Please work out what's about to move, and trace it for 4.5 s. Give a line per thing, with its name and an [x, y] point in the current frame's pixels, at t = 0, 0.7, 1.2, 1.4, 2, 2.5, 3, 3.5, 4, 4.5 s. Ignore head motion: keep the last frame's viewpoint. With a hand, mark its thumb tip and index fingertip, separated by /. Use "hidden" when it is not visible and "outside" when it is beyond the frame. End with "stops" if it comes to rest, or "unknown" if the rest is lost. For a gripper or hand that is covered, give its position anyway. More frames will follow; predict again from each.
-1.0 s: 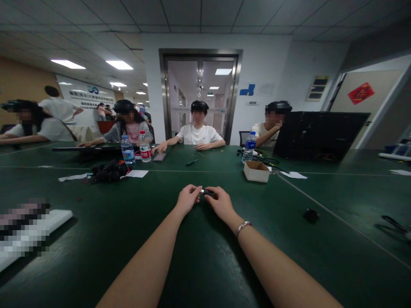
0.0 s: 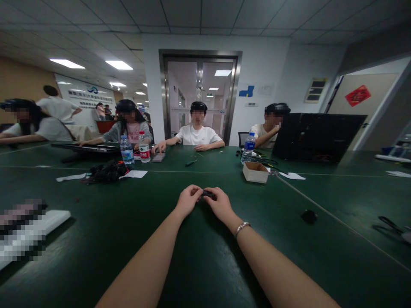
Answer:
small black USB adapter: [207, 194] [208, 193] [208, 193] [208, 193] [209, 192] [208, 193] [207, 193] [206, 190] [150, 196] [91, 203]
left hand: [203, 190]/[203, 191] [204, 190]/[203, 190] [204, 189]/[202, 190] [201, 187]/[199, 190] [202, 189]/[202, 185] [200, 186]/[202, 188] [202, 188]/[202, 190] [203, 183]/[207, 183] [181, 184]/[184, 182] [97, 203]/[98, 202]
right hand: [206, 197]/[204, 191] [206, 197]/[204, 191] [206, 196]/[204, 190] [206, 197]/[204, 191] [207, 197]/[205, 191] [205, 197]/[205, 191] [205, 197]/[204, 191] [204, 195]/[207, 186] [196, 197]/[198, 192] [198, 199]/[196, 198]

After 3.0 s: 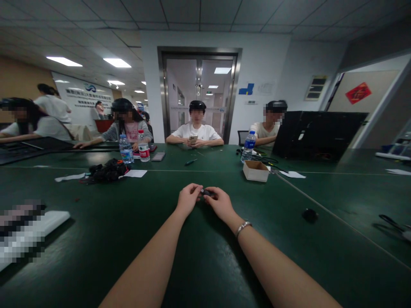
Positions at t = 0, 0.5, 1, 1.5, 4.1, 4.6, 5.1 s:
small black USB adapter: [207, 193] [206, 189] [151, 196] [90, 203] hidden hidden [80, 214]
small black USB adapter: [311, 215] [311, 215] [311, 215] [311, 215] [303, 206] [287, 206] [202, 187]
left hand: [202, 187]/[202, 190] [203, 182]/[207, 183] [181, 184]/[184, 182] [96, 204]/[97, 202] unknown
right hand: [206, 197]/[204, 191] [204, 195]/[207, 186] [196, 197]/[198, 192] [198, 199]/[196, 198] [300, 206]/[296, 204] [285, 206]/[278, 202] [202, 198]/[201, 183]

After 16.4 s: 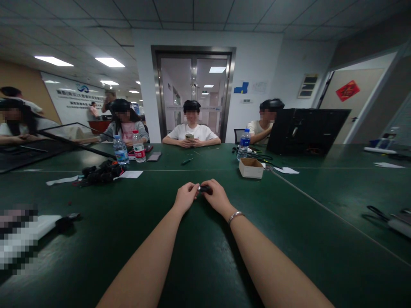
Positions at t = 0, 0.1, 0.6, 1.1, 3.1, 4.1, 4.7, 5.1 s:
small black USB adapter: [74, 216] [74, 216] [74, 216] [74, 216] hidden hidden [206, 188] [203, 191]
small black USB adapter: [205, 189] [205, 189] [206, 188] hidden hidden [311, 212] stops
left hand: [199, 186]/[199, 190] [199, 185]/[199, 191] [201, 185]/[201, 191] [196, 183]/[200, 190] [202, 199]/[205, 196] [201, 183]/[200, 187] [198, 181]/[198, 182] [198, 183]/[196, 184]

